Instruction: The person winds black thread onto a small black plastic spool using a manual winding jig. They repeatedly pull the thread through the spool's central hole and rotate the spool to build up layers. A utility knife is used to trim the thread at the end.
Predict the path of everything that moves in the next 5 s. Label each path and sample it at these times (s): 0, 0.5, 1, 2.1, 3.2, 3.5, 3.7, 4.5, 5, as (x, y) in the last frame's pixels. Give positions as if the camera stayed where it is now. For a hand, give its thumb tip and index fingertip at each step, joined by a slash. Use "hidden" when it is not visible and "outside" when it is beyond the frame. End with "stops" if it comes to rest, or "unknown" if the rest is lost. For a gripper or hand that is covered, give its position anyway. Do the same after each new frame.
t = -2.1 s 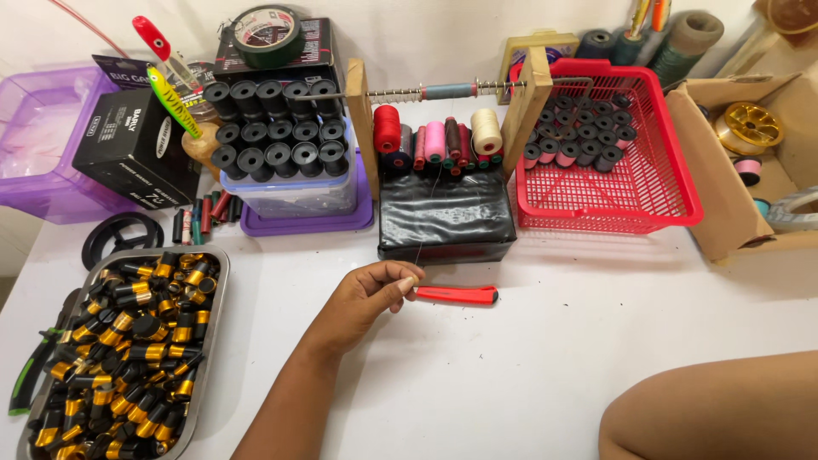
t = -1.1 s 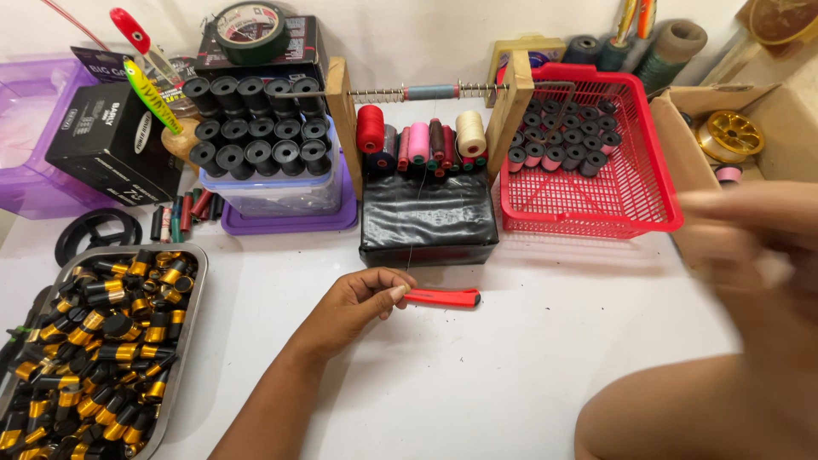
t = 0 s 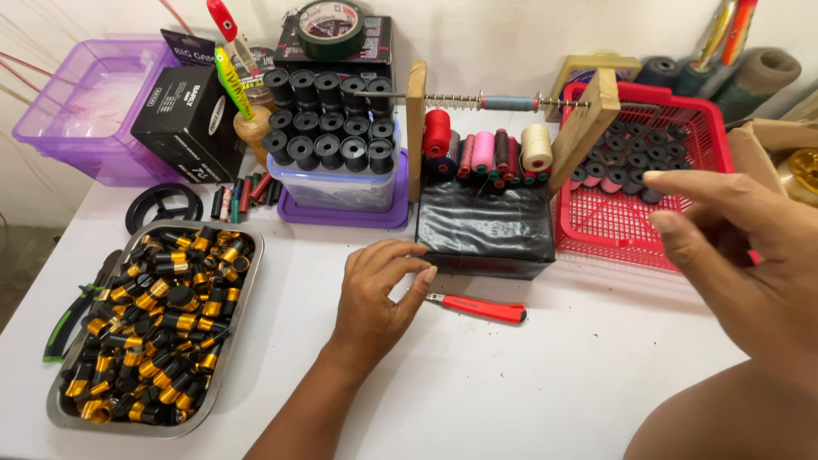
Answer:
black plastic spool: (380, 96) (380, 96) (374, 92) outside (557, 231) (512, 250) (411, 181) (150, 168) (150, 184)
left hand: (431, 272)/(427, 275) (355, 57)/(348, 51) (369, 79)/(370, 82) outside (508, 230)/(530, 176) (506, 276)/(523, 231) (420, 216)/(413, 155) (136, 216)/(87, 91) (136, 235)/(118, 120)
right hand: (662, 219)/(651, 177) (705, 220)/(706, 172) (730, 216)/(735, 169) (736, 221)/(745, 166) (564, 265)/(569, 205) (519, 290)/(551, 217) (539, 273)/(563, 206) (489, 291)/(451, 276) (477, 275)/(482, 278)

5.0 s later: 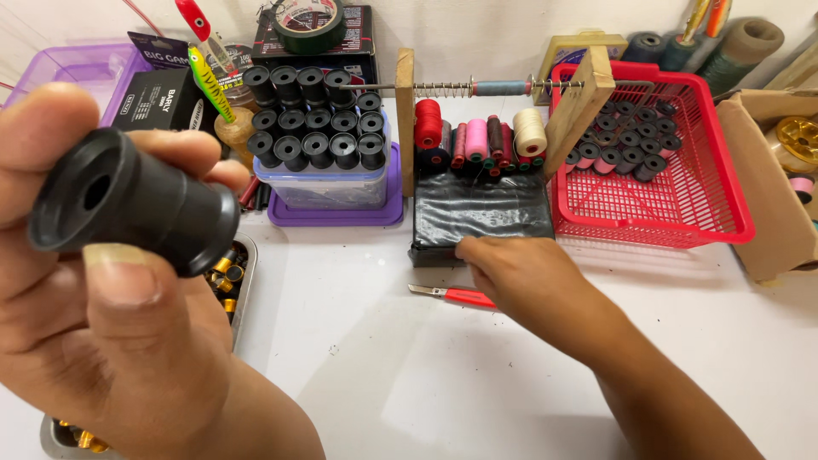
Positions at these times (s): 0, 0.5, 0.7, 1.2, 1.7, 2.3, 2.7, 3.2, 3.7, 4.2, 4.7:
black plastic spool: (134, 202) (162, 234) (176, 223) (197, 212) (228, 218) (290, 167) (315, 180) (338, 193) (379, 207) (418, 213) (463, 229)
left hand: (124, 261)/(90, 132) (156, 315)/(129, 159) (186, 294)/(150, 155) (234, 275)/(162, 130) (256, 276)/(181, 144) (309, 173)/(288, 123) (337, 190)/(329, 136) (365, 194)/(364, 150) (402, 219)/(408, 174) (448, 213)/(441, 203) (495, 237)/(495, 238)
right hand: (479, 267)/(485, 270) (591, 213)/(583, 207) (616, 202)/(611, 196) (626, 191)/(620, 186) (476, 221)/(455, 210) (499, 200)/(497, 198) (488, 207)/(465, 187) (516, 180)/(504, 164) (485, 177)/(475, 138) (512, 191)/(479, 173) (551, 206)/(508, 170)

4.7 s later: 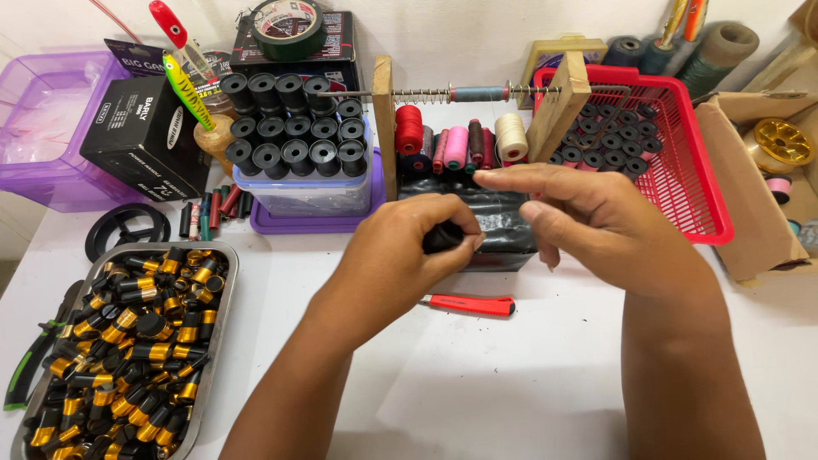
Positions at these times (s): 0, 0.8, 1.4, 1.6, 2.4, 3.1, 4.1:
black plastic spool: (442, 236) (390, 261) (392, 257) (384, 256) (406, 208) (483, 214) (492, 231)
thin dark thread: (492, 215) (471, 229) (471, 196) (468, 192) (501, 171) (514, 167) (539, 174)
left hand: (475, 244)/(474, 245) (425, 273)/(419, 285) (420, 271)/(425, 272) (415, 268)/(418, 267) (430, 229)/(442, 147) (502, 230)/(473, 198) (509, 256)/(480, 235)
right hand: (529, 212)/(486, 177) (524, 188)/(520, 192) (454, 270)/(421, 218) (446, 274)/(422, 230) (500, 221)/(502, 224) (486, 231)/(497, 190) (495, 246)/(513, 220)

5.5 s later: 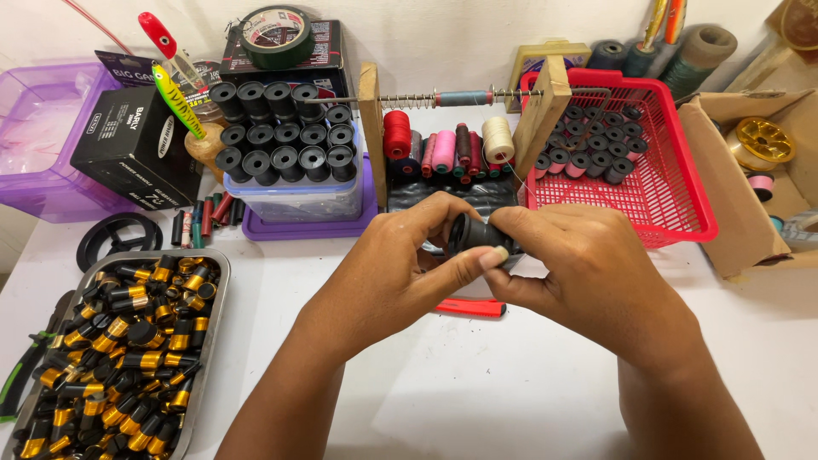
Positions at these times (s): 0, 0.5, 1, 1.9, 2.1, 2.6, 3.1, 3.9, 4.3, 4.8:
black plastic spool: (481, 238) (455, 207) (494, 237) (498, 249) (501, 254) (484, 226) (485, 223) (491, 220) (497, 230) (529, 224)
thin dark thread: (519, 180) (522, 183) (515, 186) (505, 181) (502, 183) hidden hidden hidden hidden hidden
left hand: (497, 256)/(479, 237) (457, 217)/(449, 195) (499, 261)/(496, 228) (502, 270)/(515, 224) (499, 273)/(516, 225) (482, 247)/(484, 203) (481, 243)/(480, 193) (466, 226)/(476, 192) (442, 191)/(456, 145) (492, 237)/(496, 222)
right hand: (485, 252)/(507, 240) (595, 213)/(564, 174) (568, 235)/(525, 214) (544, 239)/(504, 225) (536, 228)/(499, 213) (521, 265)/(541, 204) (488, 249)/(492, 218) (486, 240)/(499, 211) (492, 249)/(508, 220) (524, 247)/(548, 209)

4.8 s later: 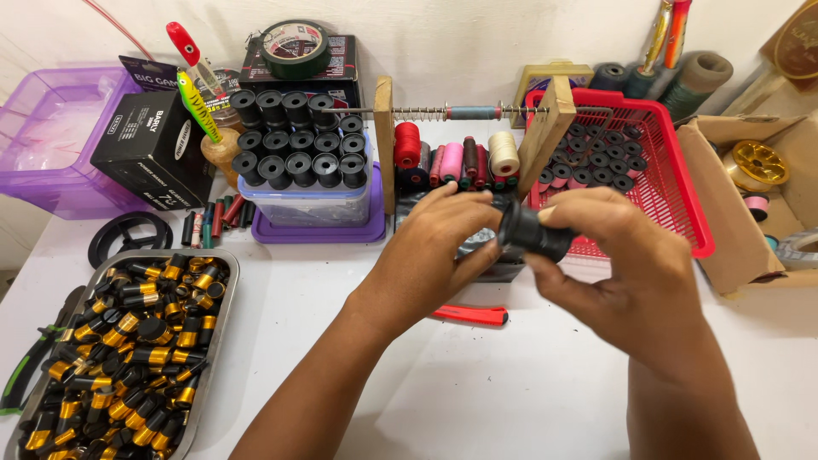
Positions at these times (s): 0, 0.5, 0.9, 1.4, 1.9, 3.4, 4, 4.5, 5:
black plastic spool: (536, 231) (504, 246) (550, 189) (516, 202) (481, 237) (450, 256) (445, 262) (452, 274) (584, 180)
thin dark thread: hidden hidden (477, 198) (465, 192) (464, 183) (447, 188) (446, 191) (461, 173) (475, 197)
left hand: (498, 244)/(503, 230) (514, 250)/(519, 182) (509, 263)/(496, 253) (504, 250)/(489, 258) (471, 224)/(460, 225) (445, 217)/(433, 239) (443, 218)/(431, 242) (437, 193)/(467, 216) (499, 260)/(502, 222)
right hand: (530, 253)/(554, 217) (507, 270)/(519, 229) (550, 209)/(569, 175) (518, 221)/(521, 190) (470, 257)/(465, 227) (453, 276)/(441, 249) (447, 285)/(443, 263) (452, 302)/(458, 278) (583, 201)/(616, 178)

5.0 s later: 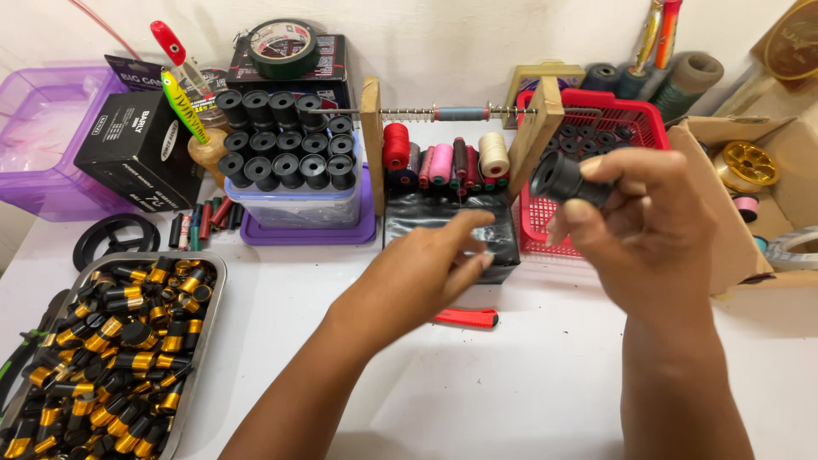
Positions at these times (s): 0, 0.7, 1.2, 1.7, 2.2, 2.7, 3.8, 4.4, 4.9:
black plastic spool: (569, 183) (510, 189) (471, 228) (431, 267) (442, 263) (522, 182) (468, 225) (464, 232) (440, 257)
thin dark thread: (461, 199) (453, 217) (407, 190) (439, 200) (465, 208) (487, 215) hidden hidden hidden
left hand: (486, 262)/(490, 225) (497, 286)/(486, 292) (430, 240)/(432, 246) (418, 208)/(414, 219) (431, 208)/(427, 221) (473, 243)/(464, 250) (442, 222)/(442, 221) (440, 228)/(445, 232) (429, 221)/(429, 228)
right hand: (568, 204)/(600, 181) (518, 200)/(524, 179) (452, 258)/(444, 236) (442, 282)/(442, 261) (459, 285)/(456, 257) (537, 187)/(544, 172) (467, 236)/(464, 221) (457, 243)/(447, 229) (455, 265)/(446, 242)

